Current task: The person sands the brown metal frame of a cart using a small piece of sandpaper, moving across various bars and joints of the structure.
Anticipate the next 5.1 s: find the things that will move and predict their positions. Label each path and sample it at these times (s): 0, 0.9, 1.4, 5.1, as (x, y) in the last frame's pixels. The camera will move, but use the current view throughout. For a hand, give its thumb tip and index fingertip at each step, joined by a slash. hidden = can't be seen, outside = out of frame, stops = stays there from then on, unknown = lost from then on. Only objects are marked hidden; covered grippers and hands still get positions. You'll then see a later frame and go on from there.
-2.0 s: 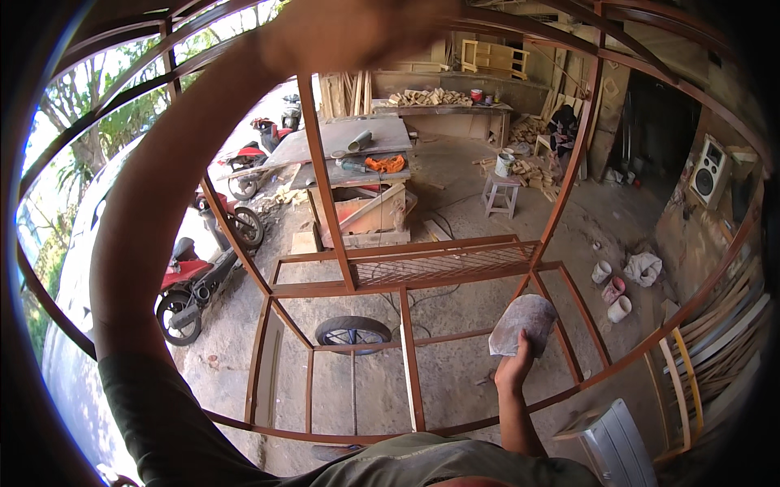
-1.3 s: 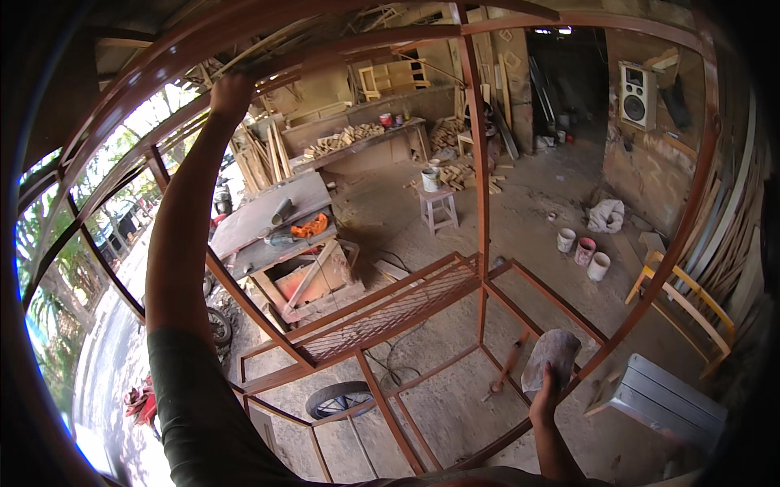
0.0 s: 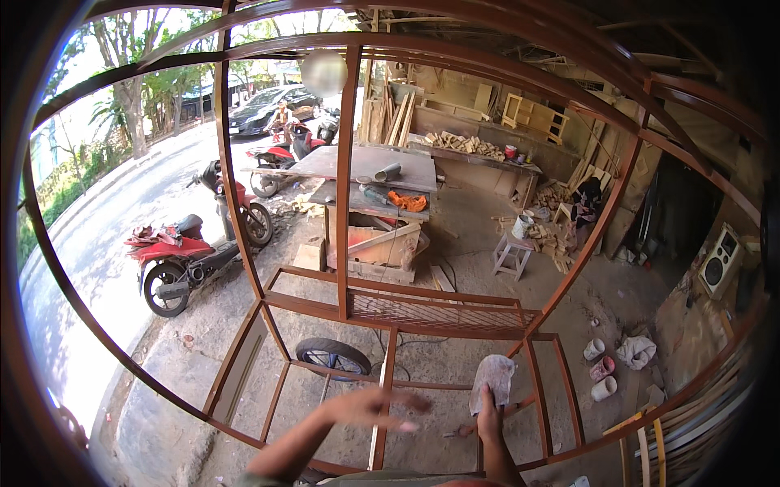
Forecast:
small gray sandpaper sheet: (492, 381) (307, 410) (335, 267) hidden
left hand: (409, 429)/(428, 407) outside (100, 365)/(81, 337) (56, 309)/(55, 306)
right hand: (488, 384)/(488, 377) (307, 430)/(307, 406) (319, 287)/(339, 253) (599, 60)/(604, 59)

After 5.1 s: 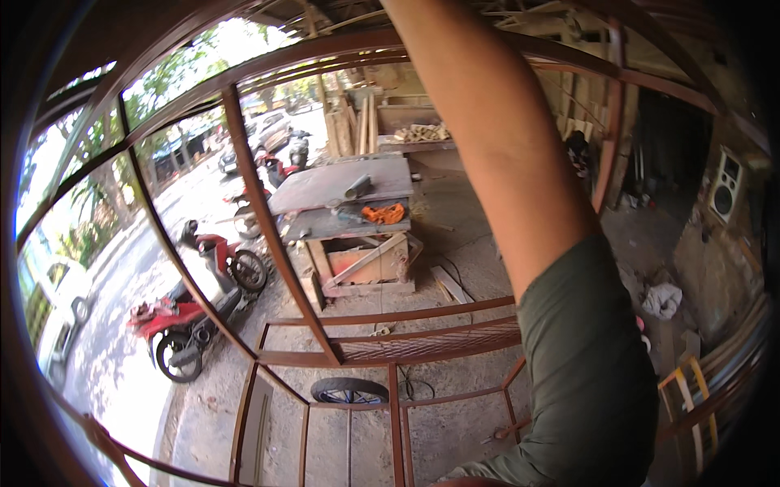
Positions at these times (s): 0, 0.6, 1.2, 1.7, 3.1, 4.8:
small gray sandpaper sheet: hidden hidden (124, 44) (74, 91) (44, 188) hidden
left hand: (85, 403)/(84, 400) (109, 404)/(104, 401) (119, 398)/(112, 399) (122, 406)/(113, 407) (118, 403)/(111, 405) (117, 395)/(112, 395)
right hand: outside outside (115, 79)/(119, 67) (87, 111)/(92, 96) (46, 229)/(50, 211) unknown

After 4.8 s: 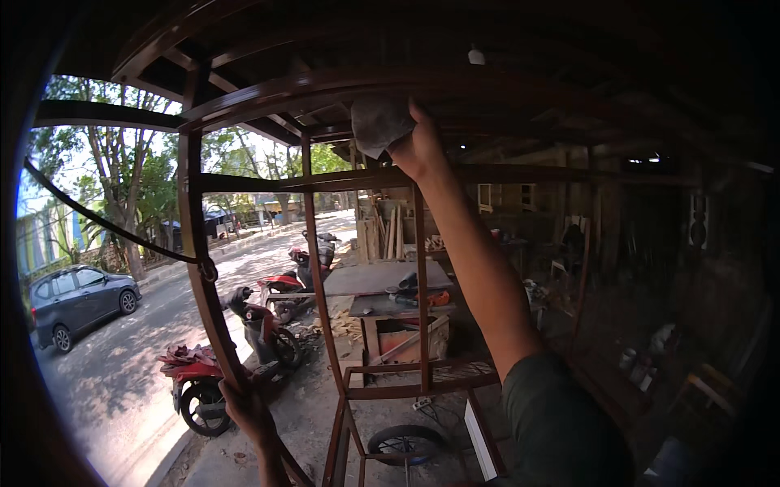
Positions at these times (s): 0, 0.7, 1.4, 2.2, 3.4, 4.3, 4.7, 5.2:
small gray sandpaper sheet: (381, 123) (609, 398) (657, 396) (702, 413) (695, 387) (686, 393) (689, 405) (689, 414)
left hand: (246, 382)/(233, 383) outside (642, 204)/(636, 177) (656, 135)/(650, 115) (679, 105)/(676, 101) (657, 133)/(647, 116) (650, 138)/(643, 120) (648, 153)/(644, 148)
right hand: (412, 95)/(387, 92) (618, 393)/(614, 394) (661, 406)/(657, 408) (691, 422)/(699, 412) (691, 393)/(695, 393) (682, 401)/(683, 403) (684, 413)/(686, 414) (685, 421)/(684, 426)

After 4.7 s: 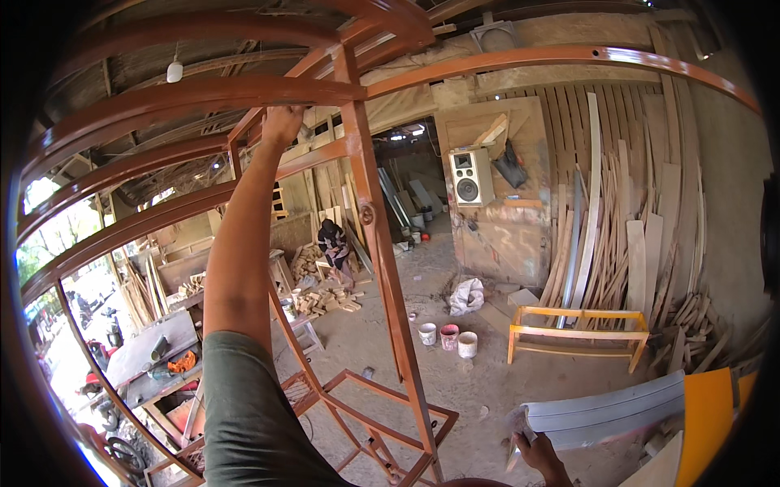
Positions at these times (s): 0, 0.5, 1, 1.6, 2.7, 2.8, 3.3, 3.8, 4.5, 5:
small gray sandpaper sheet: (520, 425) (526, 438) (546, 465) (550, 472) outside outside outside outside (584, 430) (581, 417)
thin brown hooked metal rod: hidden hidden (399, 340) (370, 343) (411, 332) (411, 332) (411, 332) (411, 332) hidden hidden
left hand: (305, 98)/(293, 78) (290, 123)/(290, 118) (405, 250)/(395, 236) (363, 363)/(370, 367) (449, 445)/(457, 424) (470, 460)/(475, 450) outside outside/(494, 486) (482, 455)/(476, 453) (526, 474)/(523, 472)
right hand: (514, 441)/(523, 433) (521, 451)/(526, 449) (537, 473)/(545, 470) (539, 478)/(554, 472) outside outside outside outside (580, 423)/(599, 415) outside

